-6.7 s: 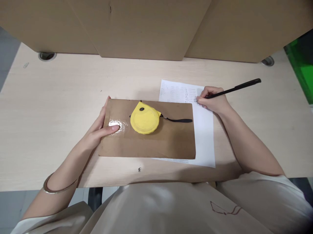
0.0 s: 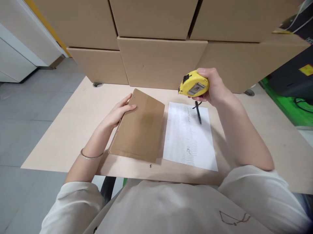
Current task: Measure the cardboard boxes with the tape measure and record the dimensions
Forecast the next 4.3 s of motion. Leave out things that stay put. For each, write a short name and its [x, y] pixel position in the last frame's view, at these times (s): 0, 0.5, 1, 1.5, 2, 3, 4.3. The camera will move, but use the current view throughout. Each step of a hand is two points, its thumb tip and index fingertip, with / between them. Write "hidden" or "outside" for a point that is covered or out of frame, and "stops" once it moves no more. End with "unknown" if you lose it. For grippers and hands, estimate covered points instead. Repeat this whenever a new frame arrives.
small flat cardboard box: [139, 126] [165, 138] [165, 138] [165, 139] [165, 139] [163, 135] [162, 131]
yellow tape measure: [194, 85] [169, 101] [155, 104] [192, 110] [193, 107] [180, 99] hidden
left hand: [137, 105]/[135, 94] [152, 117]/[153, 110] unknown
right hand: [191, 67]/[191, 83] [161, 86]/[167, 99] [146, 100]/[156, 103] [187, 102]/[193, 108] [184, 98]/[192, 107] [176, 90]/[178, 98] unknown

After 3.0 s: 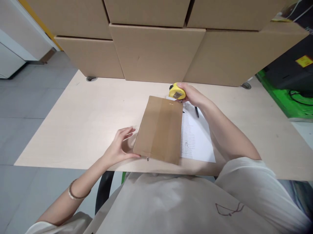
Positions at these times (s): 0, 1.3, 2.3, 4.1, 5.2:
yellow tape measure: [177, 92] hidden [198, 106] [138, 105] [156, 113]
black pen: [197, 111] [197, 111] [197, 111] [197, 111] [215, 96]
left hand: [139, 161]/[135, 128] [135, 113]/[135, 105] [135, 114]/[128, 102] unknown

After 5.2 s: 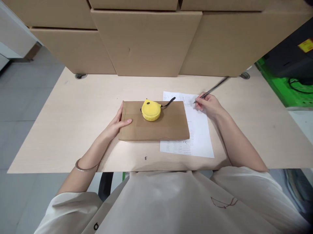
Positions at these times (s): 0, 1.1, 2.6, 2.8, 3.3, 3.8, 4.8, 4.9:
black pen: [212, 90] [209, 101] [211, 101] [210, 101] [213, 101] stops
right hand: [189, 97]/[198, 101] [183, 108]/[192, 107] [186, 107]/[195, 107] [187, 107]/[195, 107] [184, 107]/[196, 107] [186, 107]/[196, 107] [188, 107]/[198, 107] [190, 108]/[198, 107]

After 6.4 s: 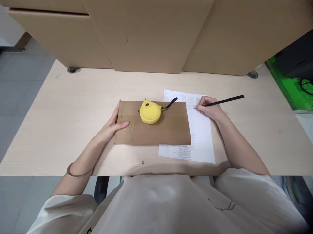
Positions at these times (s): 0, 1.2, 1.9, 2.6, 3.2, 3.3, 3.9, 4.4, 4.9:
small flat cardboard box: [153, 124] [153, 124] [154, 121] [147, 121] [151, 124] [152, 124] [155, 121] [154, 122] [139, 119]
yellow tape measure: [150, 112] [150, 112] [198, 105] [177, 76] [143, 71] [137, 74] [179, 68] [172, 72] [147, 63]
black pen: [220, 101] [189, 106] [187, 108] stops
left hand: [131, 120]/[121, 97] [130, 120]/[124, 97] [122, 111]/[118, 102] [145, 166]/[134, 125] unknown
right hand: [195, 109]/[202, 107] [177, 98]/[186, 103] [184, 109]/[200, 106] [175, 72]/[168, 76] [121, 59]/[140, 68] [111, 67]/[136, 74] [166, 54]/[172, 71] [164, 54]/[168, 72] [130, 34]/[143, 66]

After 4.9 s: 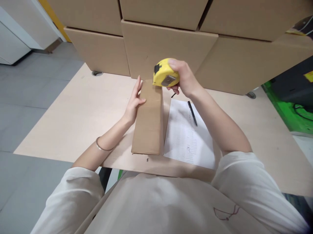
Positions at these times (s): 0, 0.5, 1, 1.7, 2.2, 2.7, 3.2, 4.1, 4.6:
small flat cardboard box: [149, 119] [142, 117] [160, 132] [159, 135] [159, 134] [159, 134] [159, 133] [159, 133] [161, 117]
yellow tape measure: [166, 73] [198, 80] [168, 98] [156, 100] [192, 107] [191, 109] [193, 107] [171, 90] [206, 96]
left hand: [147, 98]/[143, 76] [141, 100]/[140, 79] [148, 116]/[151, 103] [151, 111]/[152, 99] [151, 111]/[148, 99] [150, 110]/[148, 98] [151, 110]/[150, 98] [138, 168]/[141, 122] [122, 111]/[129, 109]
right hand: [159, 54]/[161, 75] [203, 67]/[191, 80] [162, 83]/[166, 97] [145, 90]/[158, 99] [192, 97]/[195, 107] [190, 98]/[193, 109] [191, 95]/[194, 107] [163, 83]/[167, 93] [207, 85]/[198, 92]

